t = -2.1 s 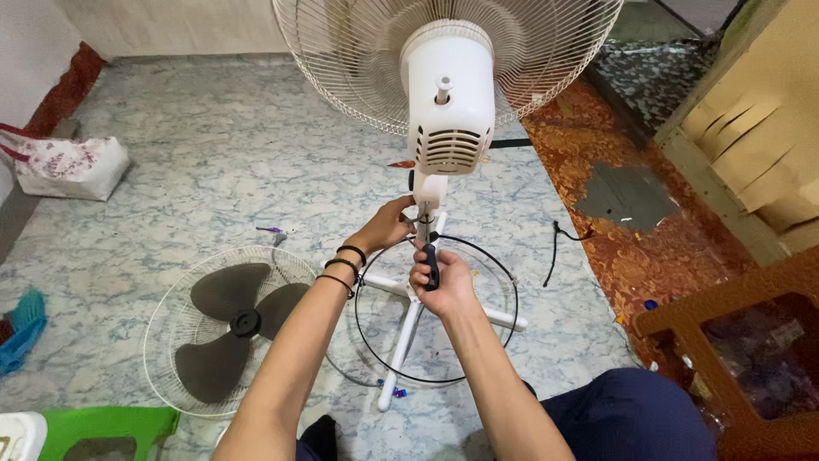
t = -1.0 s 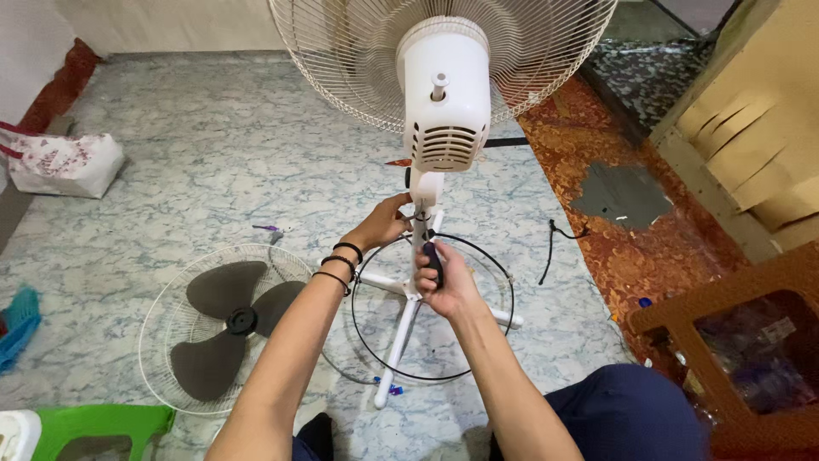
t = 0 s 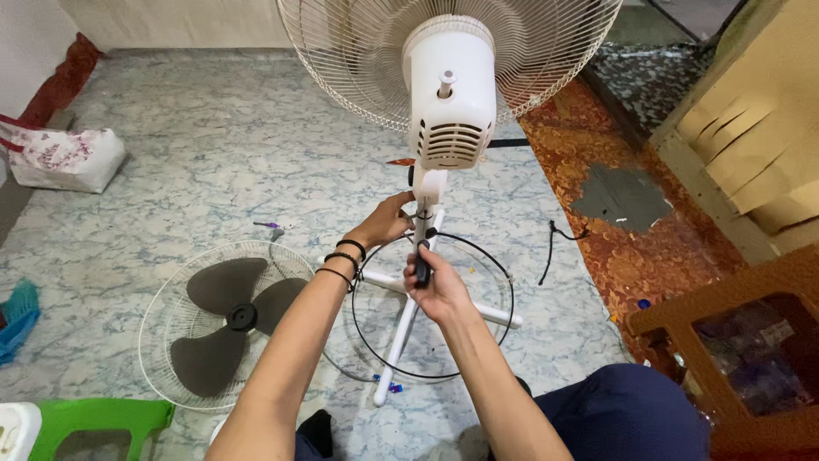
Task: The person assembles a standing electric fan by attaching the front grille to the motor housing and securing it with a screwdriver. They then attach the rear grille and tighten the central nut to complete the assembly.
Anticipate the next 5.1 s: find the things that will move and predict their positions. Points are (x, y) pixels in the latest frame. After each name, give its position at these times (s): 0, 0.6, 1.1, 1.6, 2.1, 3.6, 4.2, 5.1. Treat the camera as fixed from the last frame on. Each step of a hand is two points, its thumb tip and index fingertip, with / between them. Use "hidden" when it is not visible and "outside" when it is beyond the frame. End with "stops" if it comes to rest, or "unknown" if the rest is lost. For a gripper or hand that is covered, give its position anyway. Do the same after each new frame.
right hand: (426, 249)/(418, 257) (423, 253)/(414, 256) (435, 256)/(414, 257) (433, 246)/(424, 253) (425, 246)/(413, 253) (439, 228)/(424, 243) (434, 237)/(416, 236) (425, 236)/(418, 238)

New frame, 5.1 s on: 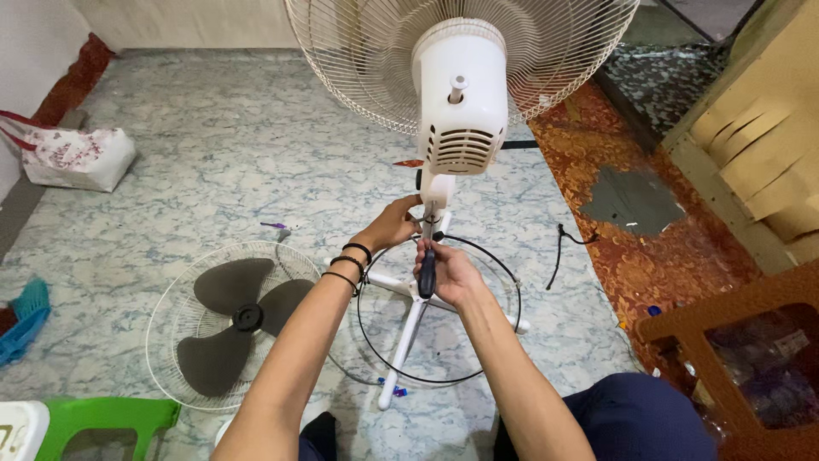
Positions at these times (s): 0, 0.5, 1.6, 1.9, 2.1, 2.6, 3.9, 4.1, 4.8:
black-handled screwdriver: (427, 261) (425, 260) (428, 269) (429, 264) (426, 265) (427, 267) (429, 275) (429, 283) (442, 300)
left hand: (417, 229)/(432, 203) (419, 230)/(431, 202) (413, 228)/(429, 203) (412, 225)/(428, 200) (413, 228)/(429, 202) (414, 227)/(428, 202) (416, 229)/(429, 204) (418, 230)/(430, 202) (404, 247)/(396, 200)
right hand: (433, 240)/(425, 242) (432, 240)/(423, 242) (437, 228)/(422, 235) (435, 232)/(423, 231) (431, 233)/(421, 233) (433, 229)/(424, 233) (435, 222)/(428, 228) (435, 229)/(425, 234) (441, 248)/(428, 248)

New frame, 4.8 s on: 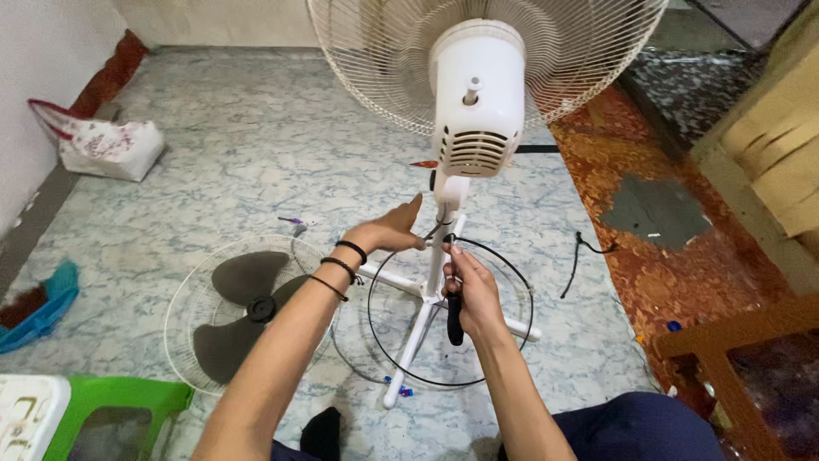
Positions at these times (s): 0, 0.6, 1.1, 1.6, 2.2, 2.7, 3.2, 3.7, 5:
black-handled screwdriver: (454, 302) (359, 320) (270, 350) (211, 367) (223, 360) (336, 320) (518, 295) (536, 289) (517, 281)
white standing fan: (476, 136) (476, 136) (476, 136) (476, 136) (476, 136) (476, 136) (476, 136) (476, 136) (501, 130)
small metal screw: (452, 246) (335, 265) (99, 392) outside outside hidden hidden hidden hidden
left hand: (418, 247)/(413, 199) (330, 267)/(343, 261) (103, 391)/(97, 387) outside outside (134, 358)/(114, 340) (404, 250)/(409, 232) (421, 228)/(424, 206) (453, 223)/(453, 209)
right hand: (456, 250)/(443, 249) (344, 263)/(334, 271) (219, 312)/(217, 328) (153, 339)/(154, 356) (173, 324)/(173, 343) (297, 291)/(294, 302) (477, 262)/(472, 267) (493, 270)/(488, 266) (477, 267)/(479, 264)

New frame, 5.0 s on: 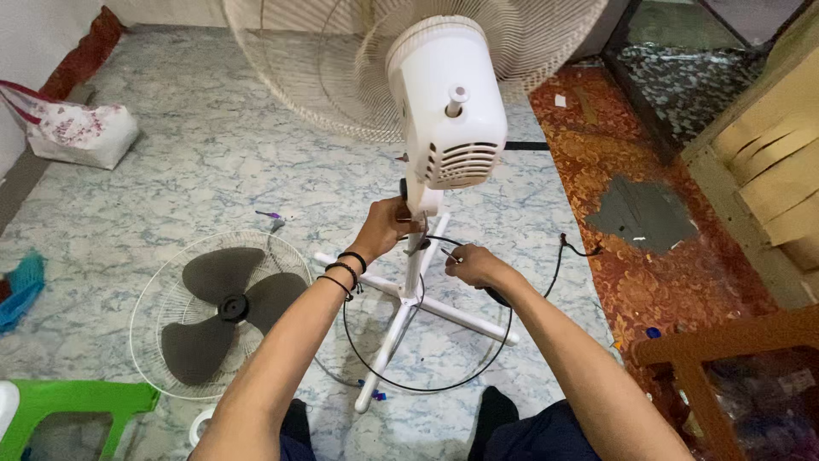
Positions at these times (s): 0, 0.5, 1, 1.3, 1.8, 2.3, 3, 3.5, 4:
black-handled screwdriver: (488, 287) (490, 288) (478, 267) (470, 256) (450, 252) (442, 239) (460, 252) (467, 254) (451, 254)
white standing fan: (454, 138) (454, 137) (458, 141) (460, 136) (461, 134) (464, 136) stops
left hand: (421, 227)/(422, 213) (420, 225)/(418, 210) (423, 233)/(420, 196) (412, 201)/(408, 159) (412, 164)/(411, 151) (414, 164)/(414, 157) (405, 175)/(411, 163) (408, 193)/(412, 167) (425, 186)/(415, 170)
right hand: (447, 272)/(450, 269) (454, 265)/(452, 265) (451, 233)/(452, 230) (446, 215)/(450, 204) (426, 187)/(437, 190) (432, 175)/(458, 155) (458, 203)/(459, 190) (431, 199)/(443, 185) (416, 204)/(435, 193)

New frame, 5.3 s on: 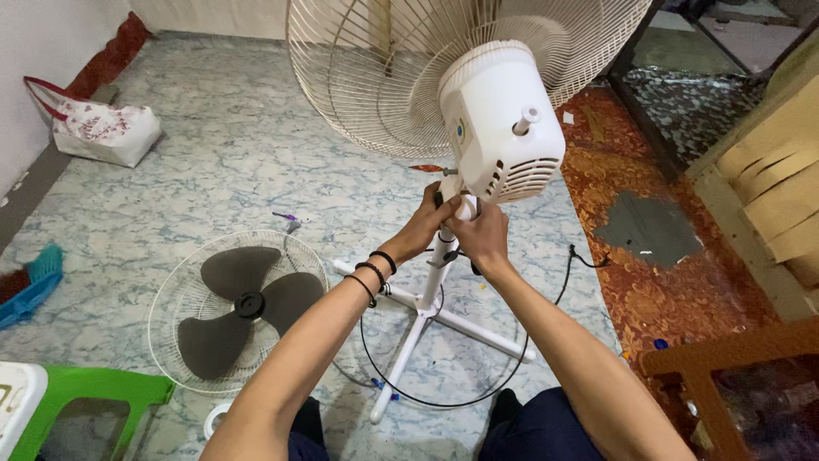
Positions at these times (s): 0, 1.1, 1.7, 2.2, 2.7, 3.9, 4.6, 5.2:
black-handled screwdriver: (476, 265) (489, 275) (499, 256) (507, 242) hidden (532, 263) (596, 244) (409, 191)
black grille rim ring: (444, 328) (444, 328) (444, 328) (444, 328) (417, 300) (445, 118) (564, 27) (172, 135)
left hand: (455, 198)/(442, 182) (457, 200)/(444, 185) (457, 194)/(448, 180) (373, 251)/(364, 248) (374, 356)/(346, 355) (342, 199)/(318, 175) (352, 139)/(332, 111) (70, 236)/(51, 223)
right hand: (447, 215)/(457, 201) (446, 220)/(461, 203) (445, 217)/(458, 207) (486, 234)/(493, 236) (466, 332)/(483, 340) (533, 200)/(540, 193) (621, 152)/(647, 127) (364, 173)/(413, 121)

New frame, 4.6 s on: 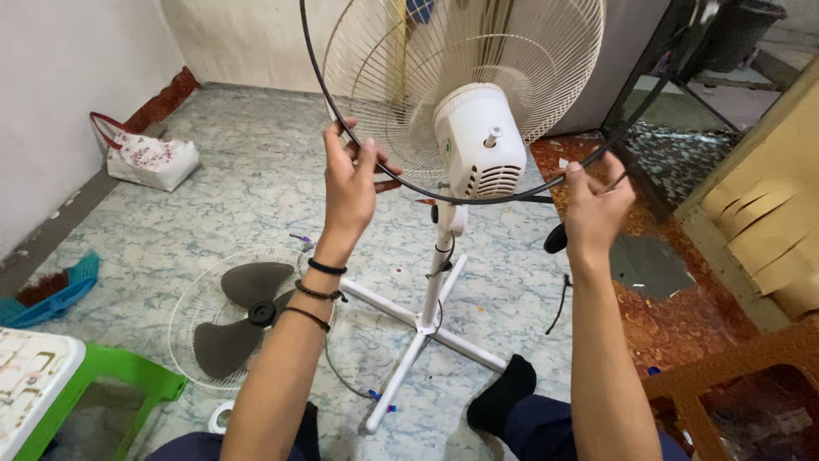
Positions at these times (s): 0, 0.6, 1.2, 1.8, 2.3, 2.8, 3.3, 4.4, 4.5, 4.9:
black-handled screwdriver: (561, 234) (409, 180) (312, 271) (330, 301) (332, 306) (363, 311) (429, 252) hidden hidden hidden
black grille rim ring: (499, 58) (260, 120) (206, 241) (256, 288) (261, 292) (251, 301) stops
left hand: (369, 140)/(356, 122) (155, 204)/(142, 195) (184, 347)/(174, 347) (219, 355)/(216, 359) (228, 357)/(219, 368) (247, 316)/(226, 310) (400, 233)/(410, 211) (436, 173)/(440, 166) (436, 176)/(438, 175) (439, 178)/(439, 177)
right hand: (574, 160)/(595, 142) (377, 164)/(414, 129) (303, 275)/(311, 251) (322, 307)/(333, 291) (323, 311)/(335, 298) (352, 291)/(351, 289) (421, 248)/(441, 258) (439, 211)/(456, 195) (450, 199)/(463, 188) (466, 204)/(477, 204)

